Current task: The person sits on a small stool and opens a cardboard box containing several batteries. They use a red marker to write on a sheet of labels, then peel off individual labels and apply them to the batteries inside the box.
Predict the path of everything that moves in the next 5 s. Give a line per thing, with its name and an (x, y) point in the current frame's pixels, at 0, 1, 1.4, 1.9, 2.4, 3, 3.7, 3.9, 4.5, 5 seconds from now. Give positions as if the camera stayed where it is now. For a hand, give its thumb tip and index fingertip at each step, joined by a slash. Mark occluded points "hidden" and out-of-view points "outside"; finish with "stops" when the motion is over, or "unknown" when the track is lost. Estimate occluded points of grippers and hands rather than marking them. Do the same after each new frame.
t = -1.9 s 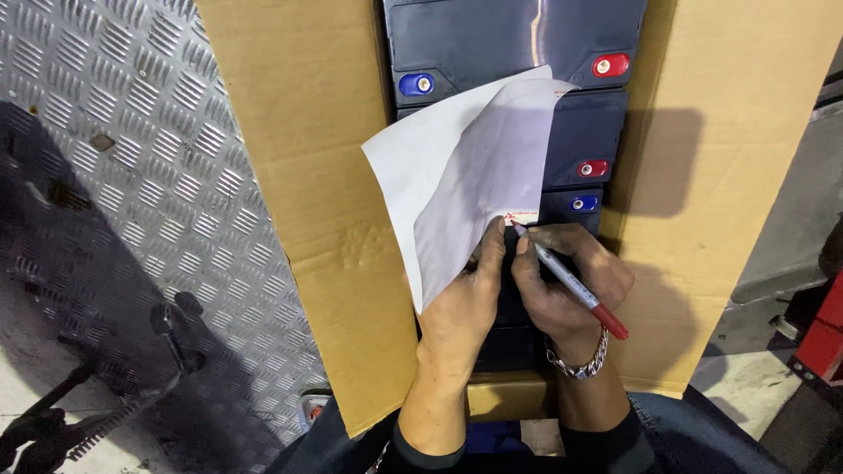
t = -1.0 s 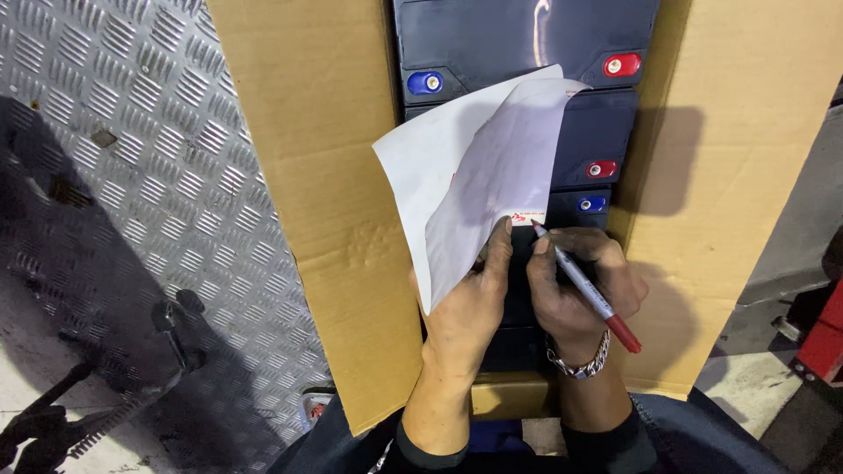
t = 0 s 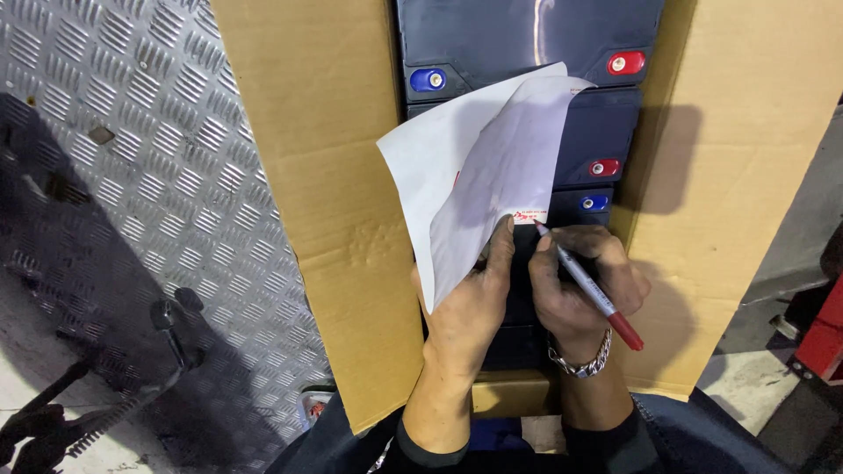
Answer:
white sheet of labels: (477, 175) (478, 174) (478, 172) (455, 276) hidden outside outside outside outside outside
red marker: (589, 286) (594, 286) (614, 294) outside hidden outside outside outside outside outside
small white label with red writing: (529, 216) (530, 215) (535, 224) (560, 384) outside outside outside outside outside outside
left hand: (500, 220)/(476, 229) (505, 221)/(481, 225) (511, 222)/(484, 222) (503, 386)/(478, 376) outside outside outside outside outside outside
right hand: (548, 231)/(564, 253) (558, 231)/(575, 251) (602, 243)/(598, 245) (823, 456)/outside unknown

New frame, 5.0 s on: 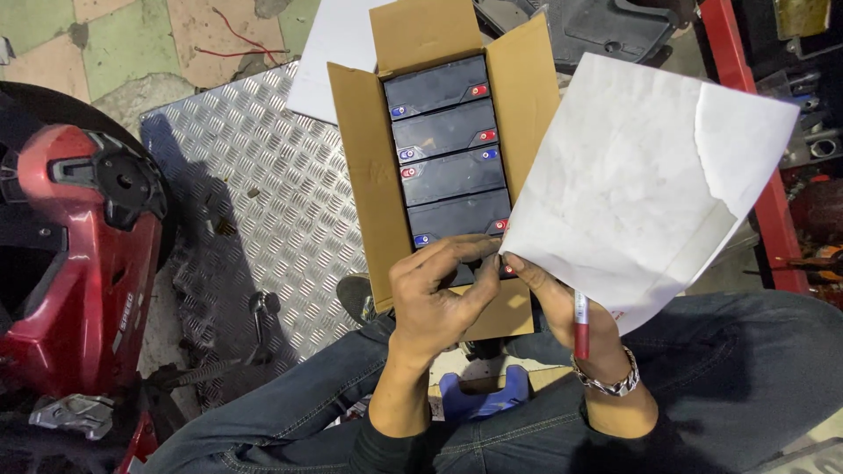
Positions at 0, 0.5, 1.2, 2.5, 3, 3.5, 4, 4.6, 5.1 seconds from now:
white sheet of labels: (645, 184) (633, 174) (568, 162) (570, 154) (567, 153) (561, 153) (506, 293) (487, 222) (530, 199)
red marker: (581, 320) (579, 315) (572, 289) (572, 251) (570, 251) (566, 255) (556, 276) (564, 275) (614, 252)
small white label with red writing: (504, 242) (501, 228) (488, 223) (434, 103) stops
left hand: (500, 255)/(497, 253) (497, 246)/(495, 246) (469, 229)/(473, 226) (423, 111)/(421, 101) (433, 121)/(428, 109) (447, 138)/(428, 112) (445, 291)/(457, 245) (461, 277)/(461, 245) (493, 282)/(500, 251)
right hand: (513, 253)/(553, 260) (512, 247)/(554, 248) (515, 236)/(561, 231) (503, 206)/(537, 208) (500, 214)/(524, 213) (489, 210)/(518, 212) (505, 257)/(498, 257) (564, 241)/(515, 222) (555, 217)/(593, 206)

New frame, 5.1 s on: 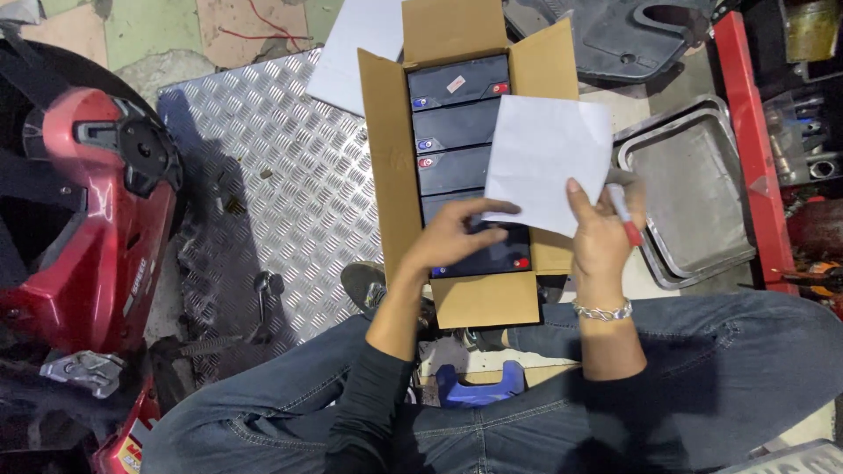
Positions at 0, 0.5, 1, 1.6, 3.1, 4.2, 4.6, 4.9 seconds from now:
white sheet of labels: (548, 161) (567, 165) (518, 177) (491, 152) (595, 224) (551, 169) (473, 167) (490, 161)
red marker: (623, 215) (610, 211) (640, 201) (611, 216) (653, 167) (611, 217) (541, 193) (473, 162)
left hand: (507, 238)/(515, 210) (498, 209)/(489, 178) (488, 184)/(486, 163) (485, 197)/(482, 194) (506, 212)/(510, 193) (492, 172)/(488, 157) (451, 180)/(423, 139) (449, 191)/(441, 165)
right hand: (570, 181)/(606, 171) (591, 173)/(612, 165) (628, 162)/(604, 159) (568, 190)/(579, 166) (632, 226)/(600, 182) (551, 195)/(572, 177) (513, 157)/(520, 144) (445, 152)/(449, 146)

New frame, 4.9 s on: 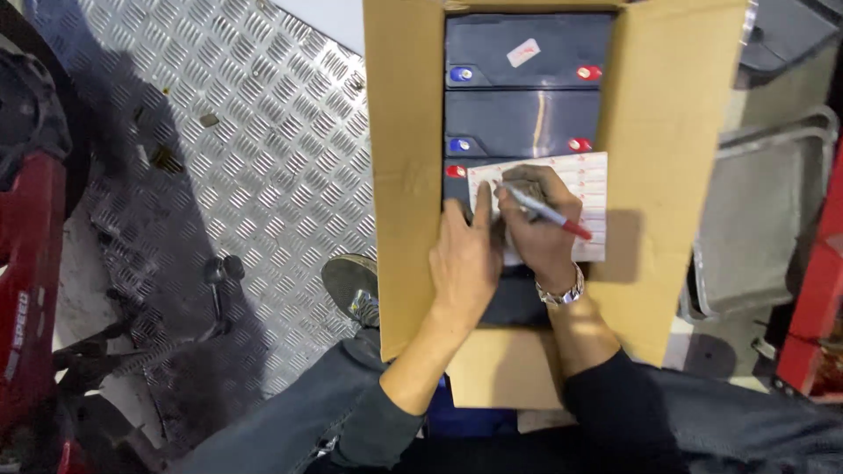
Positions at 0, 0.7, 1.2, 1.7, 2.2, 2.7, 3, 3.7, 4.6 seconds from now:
white sheet of labels: (560, 200) (541, 184) stops
red marker: (543, 211) (519, 200) (513, 198) (517, 200) (520, 201) (522, 202) (520, 199) (527, 200) (529, 202)
left hand: (490, 228)/(485, 186) (476, 238)/(475, 205) (477, 241)/(477, 221) (477, 241)/(477, 221) (477, 241)/(476, 207) (480, 241)/(473, 202) (481, 238)/(474, 202) (478, 234)/(471, 193) (477, 236)/(471, 192)
right hand: (501, 184)/(508, 174) (480, 177)/(486, 177) (478, 176)/(484, 175) (481, 177)/(486, 178) (484, 179)/(490, 177) (485, 178)/(490, 177) (483, 176)/(488, 174) (490, 178)/(497, 178) (494, 177)/(499, 179)

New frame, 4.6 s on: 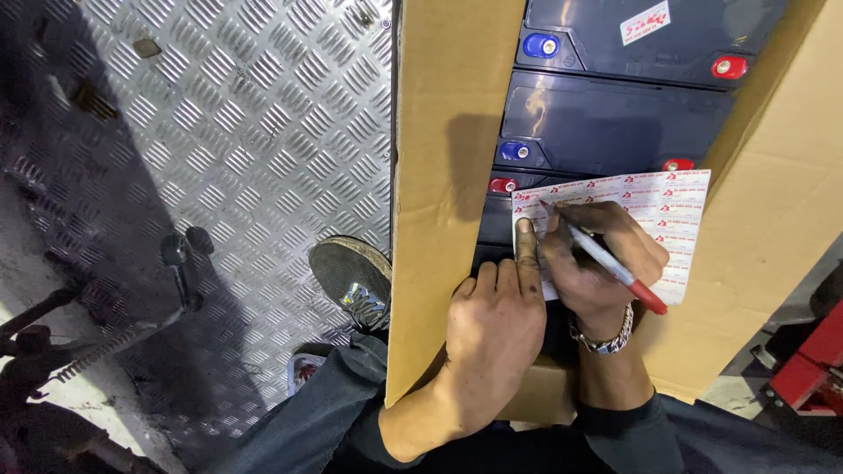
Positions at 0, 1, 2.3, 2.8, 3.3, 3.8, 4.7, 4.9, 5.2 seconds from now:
red marker: (603, 257) (605, 268) (595, 267) (596, 266) (596, 267) (602, 269) (625, 265) (608, 275) (614, 263)
left hand: (519, 279)/(520, 223) (519, 278)/(519, 221) (509, 271)/(514, 226) (512, 272)/(514, 226) (511, 273)/(514, 225) (508, 273)/(513, 225) (508, 278)/(514, 225) (505, 267)/(518, 215) (506, 267)/(522, 212)
right hand: (557, 209)/(564, 215) (554, 223)/(570, 230) (542, 221)/(557, 227) (542, 224)/(557, 232) (546, 223)/(559, 231) (553, 224)/(568, 235) (576, 226)/(600, 228) (560, 234)/(571, 235) (567, 220)/(592, 214)

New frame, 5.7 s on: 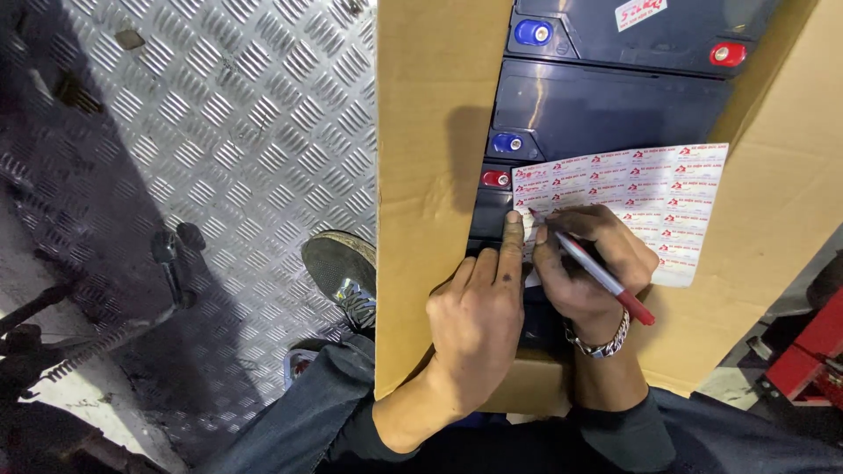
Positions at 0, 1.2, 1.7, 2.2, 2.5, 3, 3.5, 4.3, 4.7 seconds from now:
left hand: (507, 257)/(511, 213) (510, 261)/(513, 215) (506, 260)/(511, 213) (504, 261)/(510, 214) (504, 262)/(511, 214) (504, 260)/(511, 213) (500, 268)/(511, 213) (501, 261)/(512, 213) (514, 244)/(521, 192)
right hand: (544, 220)/(556, 224) (548, 221)/(556, 224) (553, 219)/(561, 223) (562, 215)/(572, 229) (562, 215)/(571, 227) (548, 236)/(570, 240) (535, 233)/(553, 234) (540, 233)/(556, 236) (536, 238)/(549, 237)

